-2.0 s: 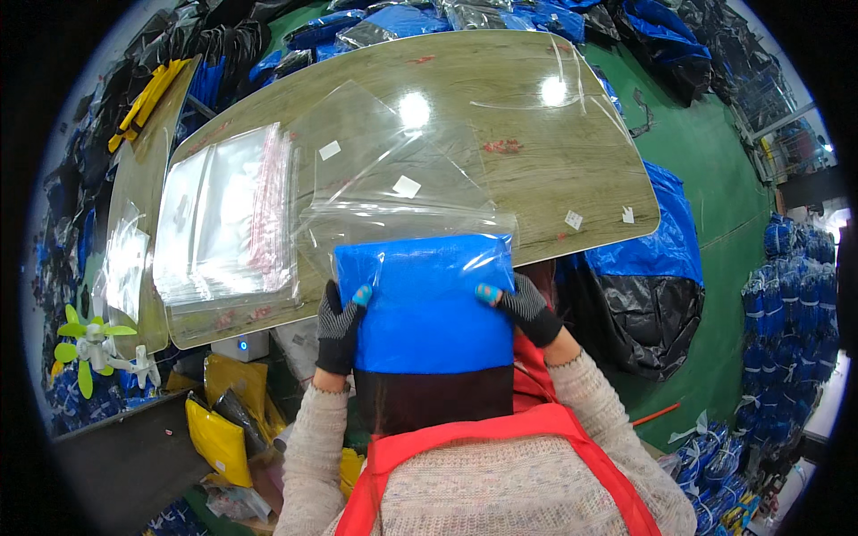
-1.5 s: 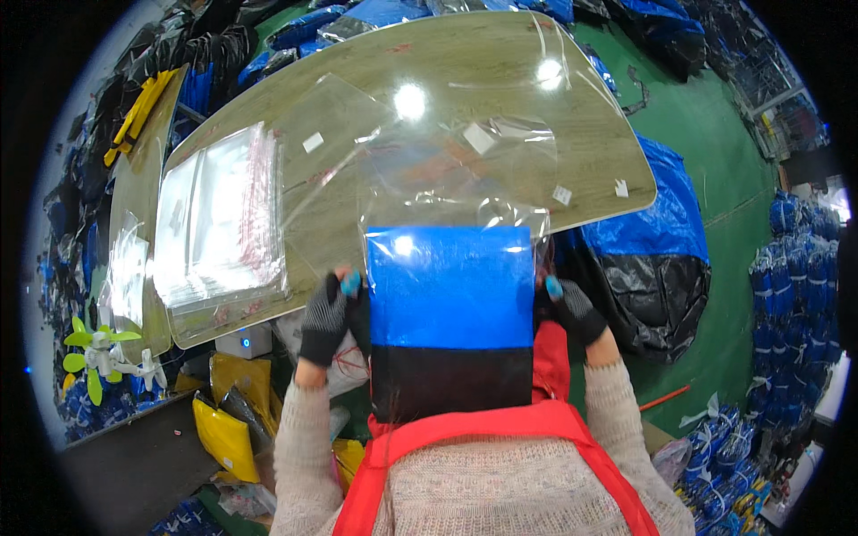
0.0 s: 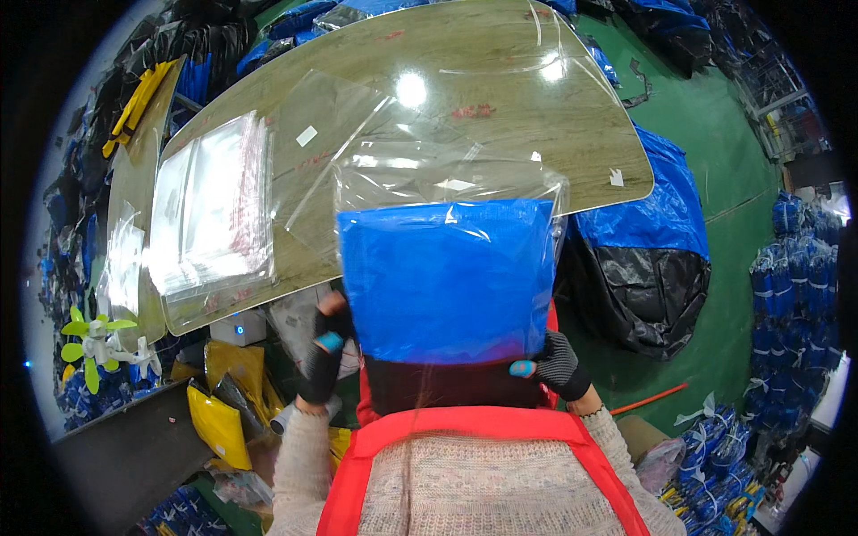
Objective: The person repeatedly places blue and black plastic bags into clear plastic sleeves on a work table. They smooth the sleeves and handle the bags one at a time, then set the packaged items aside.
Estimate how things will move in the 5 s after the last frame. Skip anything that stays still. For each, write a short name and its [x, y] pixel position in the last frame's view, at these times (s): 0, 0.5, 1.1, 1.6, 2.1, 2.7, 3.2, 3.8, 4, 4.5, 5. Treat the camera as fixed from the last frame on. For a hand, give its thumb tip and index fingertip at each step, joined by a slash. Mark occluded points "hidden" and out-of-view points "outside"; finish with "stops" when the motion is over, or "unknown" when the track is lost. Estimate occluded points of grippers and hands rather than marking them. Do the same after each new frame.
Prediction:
blue and black plastic bag: [448, 306] [445, 312] [449, 311] [430, 153] [481, 149] [455, 136] [431, 150] [460, 269] [462, 270] [467, 273] [448, 268]
clear plastic sleeve: [449, 255] [449, 265] [448, 266] [426, 137] [484, 140] [456, 128] [436, 118] [455, 236] [456, 237] [465, 246] [445, 251]
left hand: [337, 335]/[343, 308] [372, 363]/[386, 312] [399, 359]/[394, 320] [424, 286]/[422, 268] [438, 203]/[427, 103] [327, 143]/[338, 102] unknown
right hand: [509, 369]/[503, 330] [496, 362]/[493, 332] [514, 360]/[518, 309] [569, 296]/[571, 223] [589, 199]/[673, 103] [607, 114]/[601, 106] unknown

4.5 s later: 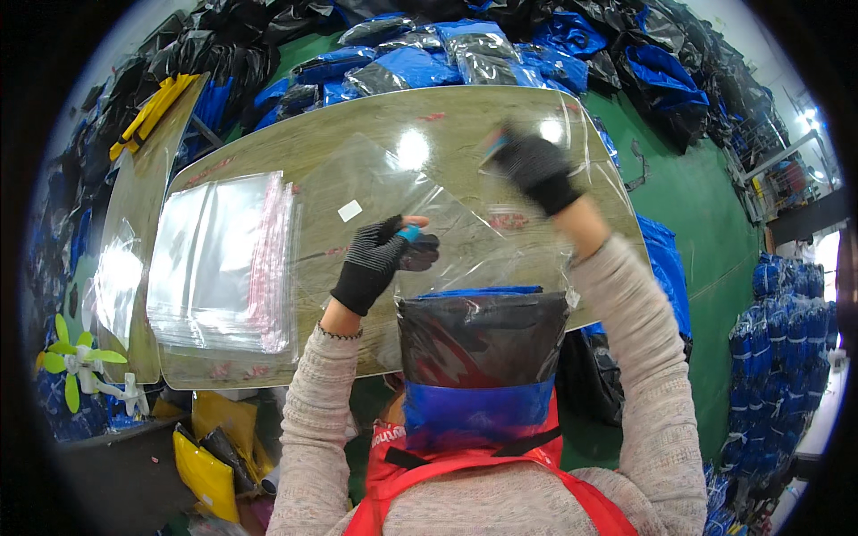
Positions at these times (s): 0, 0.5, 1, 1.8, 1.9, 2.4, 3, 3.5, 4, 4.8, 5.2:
blue and black plastic bag: [480, 368] [463, 363] [479, 372] [447, 41] stops
clear plastic sleeve: [480, 343] [462, 347] [480, 366] [447, 41] stops
blue and black plastic bag: [660, 301] [660, 301] [660, 301] [660, 301] [660, 301] [660, 301] [660, 301] [660, 301] [660, 301] [632, 329] [637, 314]
left hand: [408, 230]/[423, 221] [372, 237]/[386, 238] [391, 293]/[391, 259] [568, 347]/[588, 331] [575, 356]/[597, 343] [588, 374]/[585, 362] [585, 382]/[597, 360] [595, 371]/[613, 357] [599, 383]/[615, 366] [384, 241]/[369, 207] [358, 202]/[338, 177]
right hand: [510, 160]/[515, 141] [586, 240]/[561, 229] [588, 326]/[583, 302] [607, 335]/[618, 313] [605, 341]/[626, 318] [600, 357]/[621, 329] [597, 357]/[619, 320] [603, 376]/[637, 356] [578, 401]/[617, 344] [577, 318]/[598, 318] [639, 302]/[640, 306]

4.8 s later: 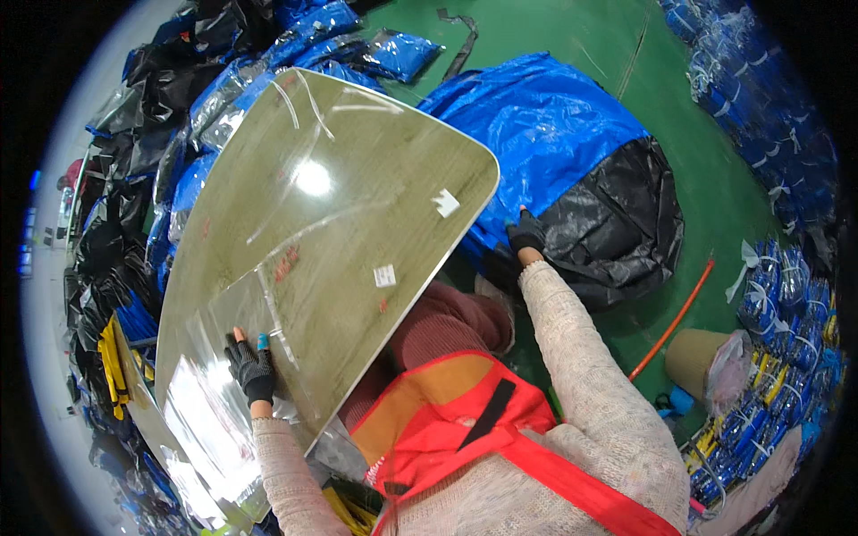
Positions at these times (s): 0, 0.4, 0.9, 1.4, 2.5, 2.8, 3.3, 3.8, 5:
blue and black plastic bag: [570, 185] [558, 168] [375, 373] [360, 342] [279, 377] [302, 333] [314, 341] [308, 321] [328, 310]
left hand: [262, 341]/[235, 328] [224, 335]/[204, 330] [208, 290]/[228, 255] [185, 390]/[173, 366] [223, 416]/[190, 411] [286, 322]/[251, 297] [317, 279]/[281, 246] [346, 292]/[317, 256] [373, 267]/[337, 231]
right hand: [499, 225]/[524, 204] [543, 160]/[551, 160] [447, 519]/[415, 510] [457, 214]/[478, 173] [321, 184]/[331, 155] [290, 90]/[312, 80] [378, 172]/[410, 119] [314, 90]/[328, 76] [377, 65]/[374, 19]

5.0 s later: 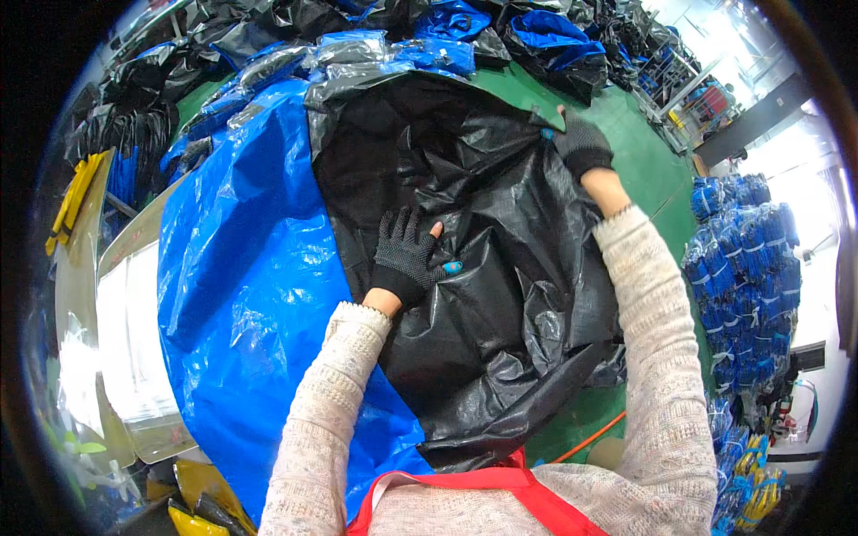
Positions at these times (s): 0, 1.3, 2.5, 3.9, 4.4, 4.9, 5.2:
blue and black plastic bag: [375, 281] [348, 255] [351, 342] [413, 367] [388, 345] [402, 348] [409, 349]
left hand: [453, 266]/[439, 222] [267, 128]/[264, 96] [308, 303]/[281, 266] [391, 315]/[381, 253] [475, 284]/[480, 240] [467, 283]/[473, 242] [475, 311]/[489, 269]
right hand: [547, 139]/[562, 109] [494, 114]/[490, 102] [486, 332]/[457, 318] [585, 243]/[611, 215] [521, 205]/[521, 178] [538, 363]/[520, 323] [535, 351]/[539, 338]

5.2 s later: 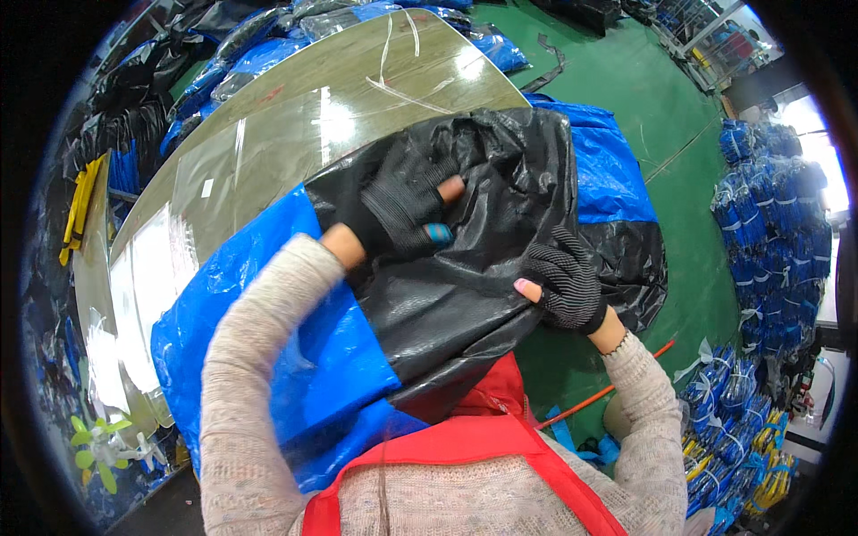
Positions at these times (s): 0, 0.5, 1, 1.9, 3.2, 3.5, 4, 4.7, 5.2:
blue and black plastic bag: [375, 288] [365, 292] [385, 296] [376, 265] [330, 281] [323, 274] [344, 263] [302, 256] [310, 268]
left hand: [456, 243]/[471, 196] [392, 318]/[397, 290] [414, 345]/[425, 321] [469, 264]/[481, 235] [195, 363]/[187, 368] [384, 269]/[364, 209] [426, 251]/[390, 187] [428, 265]/[416, 220] [292, 262]/[267, 228]
right hand: [521, 289]/[526, 273] [525, 280]/[519, 230] [532, 319]/[526, 299] [452, 188]/[452, 170] [443, 167]/[452, 157] [442, 157]/[448, 139] [487, 202]/[487, 170] [393, 269]/[380, 212] [297, 291]/[283, 229]

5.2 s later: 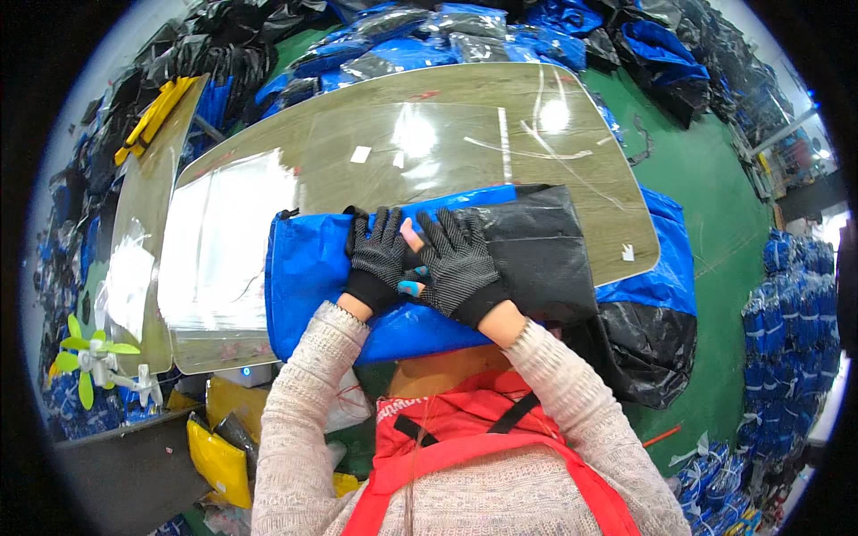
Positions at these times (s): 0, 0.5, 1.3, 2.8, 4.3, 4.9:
blue and black plastic bag: [436, 275] [417, 278] [510, 268] [557, 272] [555, 327] [465, 366]
clear plastic sleeve: [409, 150] [409, 150] [409, 150] [409, 150] [437, 252] [428, 246]
left hand: [410, 262]/[395, 220] [280, 285]/[279, 283] [572, 257]/[569, 229] [532, 178]/[539, 194] [445, 273]/[442, 264] [419, 314]/[417, 304]
right hand: [422, 293]/[432, 230] [390, 261]/[393, 221] [475, 344]/[475, 316] [621, 293]/[626, 274] [609, 330]/[609, 304] [511, 275]/[504, 278]

